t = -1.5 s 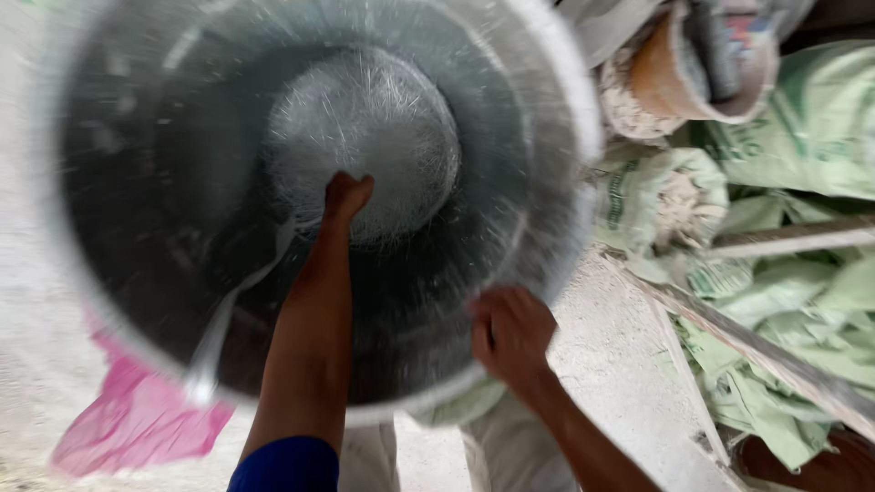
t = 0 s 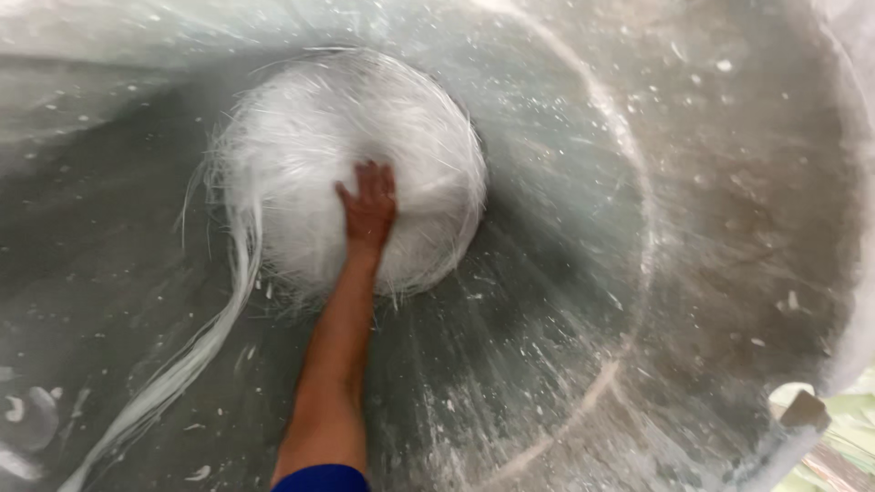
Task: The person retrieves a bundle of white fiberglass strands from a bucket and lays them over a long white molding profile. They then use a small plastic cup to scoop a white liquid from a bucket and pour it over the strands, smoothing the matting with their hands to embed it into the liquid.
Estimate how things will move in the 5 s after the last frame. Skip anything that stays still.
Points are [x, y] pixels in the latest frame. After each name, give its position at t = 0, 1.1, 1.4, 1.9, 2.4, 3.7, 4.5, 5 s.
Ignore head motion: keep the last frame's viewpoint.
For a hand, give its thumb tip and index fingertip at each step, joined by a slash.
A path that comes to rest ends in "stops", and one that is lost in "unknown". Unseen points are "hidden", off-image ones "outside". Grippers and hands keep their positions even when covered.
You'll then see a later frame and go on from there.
bundle of white fiberglass strands: [353, 171] outside hidden outside outside outside outside outside
left hand: [382, 171]/[382, 134] [441, 398]/[457, 370] unknown
right hand: outside outside/[435, 485] outside outside outside outside outside outside

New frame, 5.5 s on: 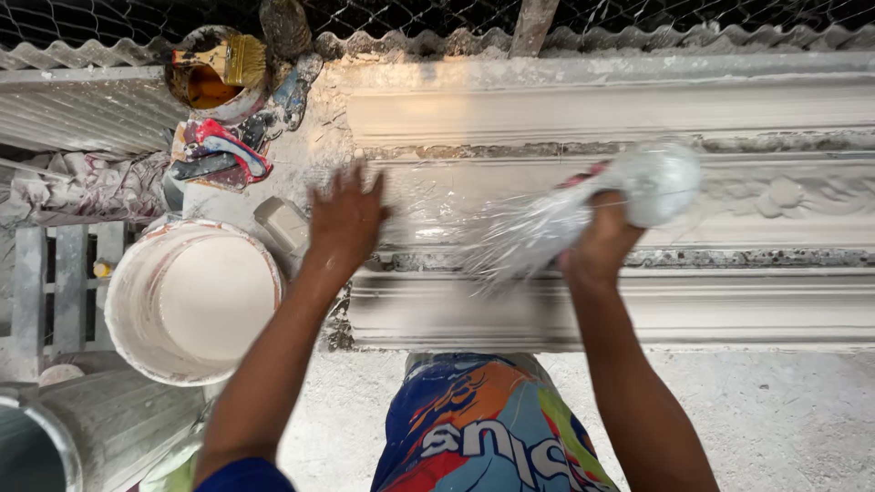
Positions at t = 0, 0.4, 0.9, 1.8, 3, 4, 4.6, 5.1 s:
bundle of white fiberglass strands: [602, 205] [712, 164] [634, 196] [668, 141] [793, 149] [789, 186] outside outside
left hand: [390, 214]/[388, 173] [393, 215]/[394, 213] [374, 196]/[363, 170] [546, 210]/[551, 204] [592, 219]/[595, 216] [649, 235]/[650, 217] [678, 239]/[688, 225] [783, 232]/[779, 219]
right hand: [602, 179]/[616, 163] [774, 140]/[770, 124] [658, 171]/[685, 153] [675, 125]/[704, 95] [848, 127]/[844, 99] [825, 165]/[873, 148] outside outside

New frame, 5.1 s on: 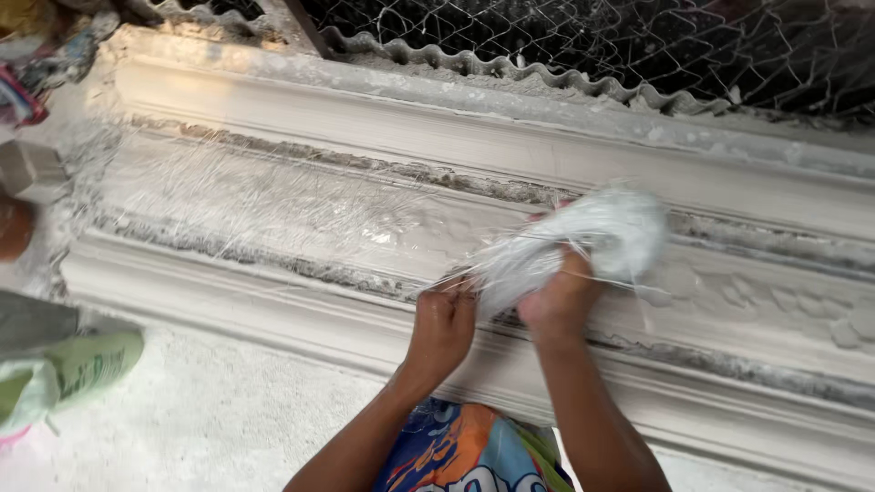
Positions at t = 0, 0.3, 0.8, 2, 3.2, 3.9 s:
bundle of white fiberglass strands: [574, 243] [762, 199] [839, 229] [853, 300] [840, 302] outside
left hand: [451, 284]/[457, 271] [390, 241]/[370, 220] [433, 252]/[427, 236] [544, 292]/[527, 265] [706, 345]/[693, 313] [691, 321]/[684, 319]
right hand: [603, 229]/[624, 202] [827, 201]/[806, 188] outside [861, 292]/[862, 266] outside outside

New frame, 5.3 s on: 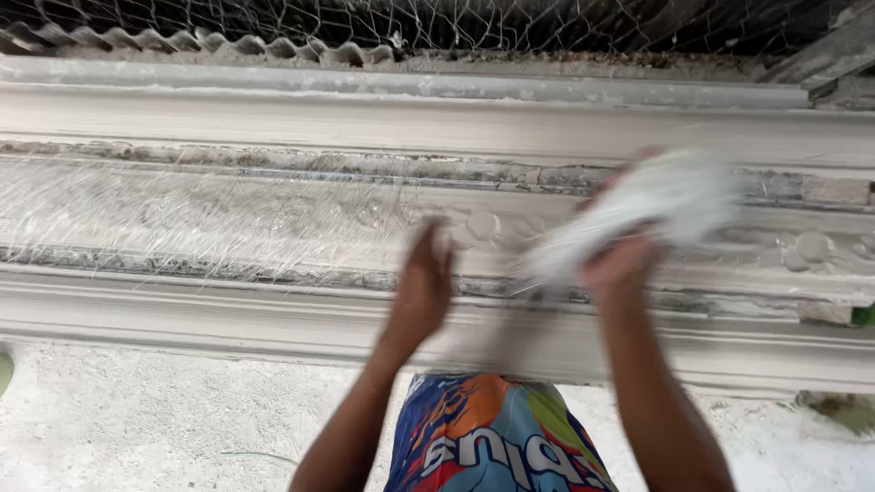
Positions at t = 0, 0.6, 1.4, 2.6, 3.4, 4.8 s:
bundle of white fiberglass strands: [640, 209] [595, 245] outside outside outside outside
left hand: [445, 260]/[436, 237] [494, 287]/[495, 267] [492, 255]/[494, 247] [559, 257]/[534, 246] [707, 287]/[701, 268] [853, 289]/[836, 268]
right hand: [667, 200]/[647, 157] [649, 241]/[626, 209] outside outside outside outside

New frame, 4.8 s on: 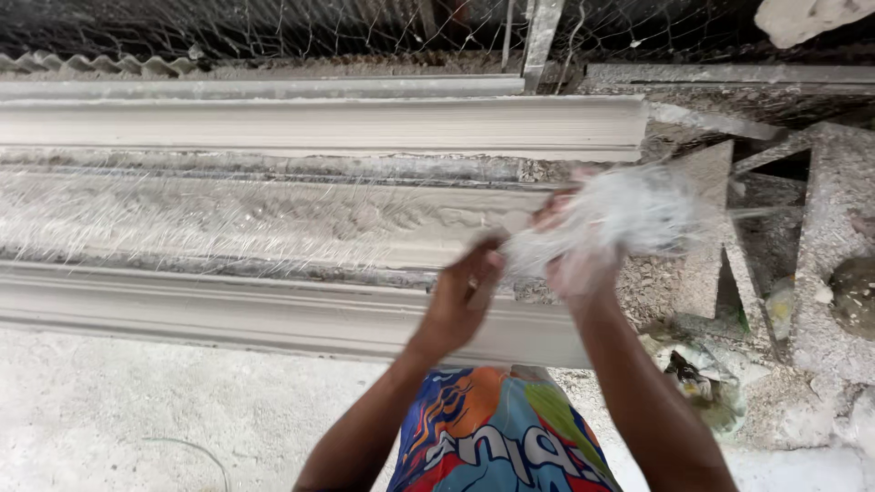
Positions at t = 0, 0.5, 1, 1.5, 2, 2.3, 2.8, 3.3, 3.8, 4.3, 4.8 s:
bundle of white fiberglass strands: [611, 219] [762, 196] [853, 174] [868, 190] [861, 231] [753, 231] outside outside outside outside outside
left hand: [473, 255]/[470, 237] [442, 238]/[413, 215] [458, 234]/[445, 239] [541, 231]/[537, 240] [536, 200]/[513, 173] [594, 243]/[594, 251] [545, 231]/[530, 235] [529, 218]/[517, 188] [557, 254]/[548, 254] [535, 247]/[517, 249] [545, 229]/[527, 236]
right hand: [661, 192]/[630, 165] [765, 180]/[732, 155] outside outside/[874, 141] [871, 220]/[819, 201] [757, 201]/[734, 190] outside outside outside outside outside

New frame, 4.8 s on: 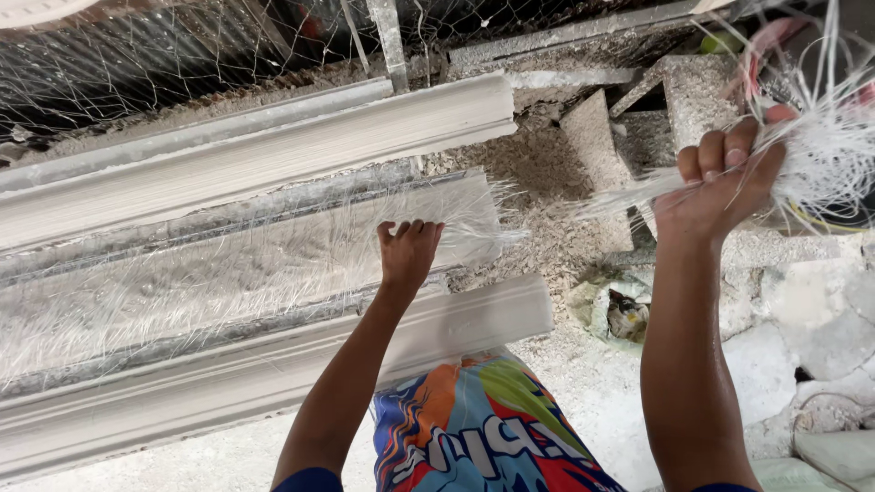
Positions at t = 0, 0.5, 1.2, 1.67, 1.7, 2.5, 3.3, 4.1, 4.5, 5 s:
bundle of white fiberglass strands: [772, 161] [672, 151] [532, 111] [183, 241] [153, 253] [17, 244] outside outside hidden hidden
left hand: [445, 221]/[430, 232] [406, 222]/[396, 220] [281, 250]/[280, 250] [40, 327]/[5, 305] [31, 334]/outside outside outside outside outside outside
right hand: [783, 137]/[771, 115] [656, 137]/[636, 124] [563, 71]/[540, 77] [152, 232]/[160, 222] [122, 246]/[131, 234] outside outside outside outside outside

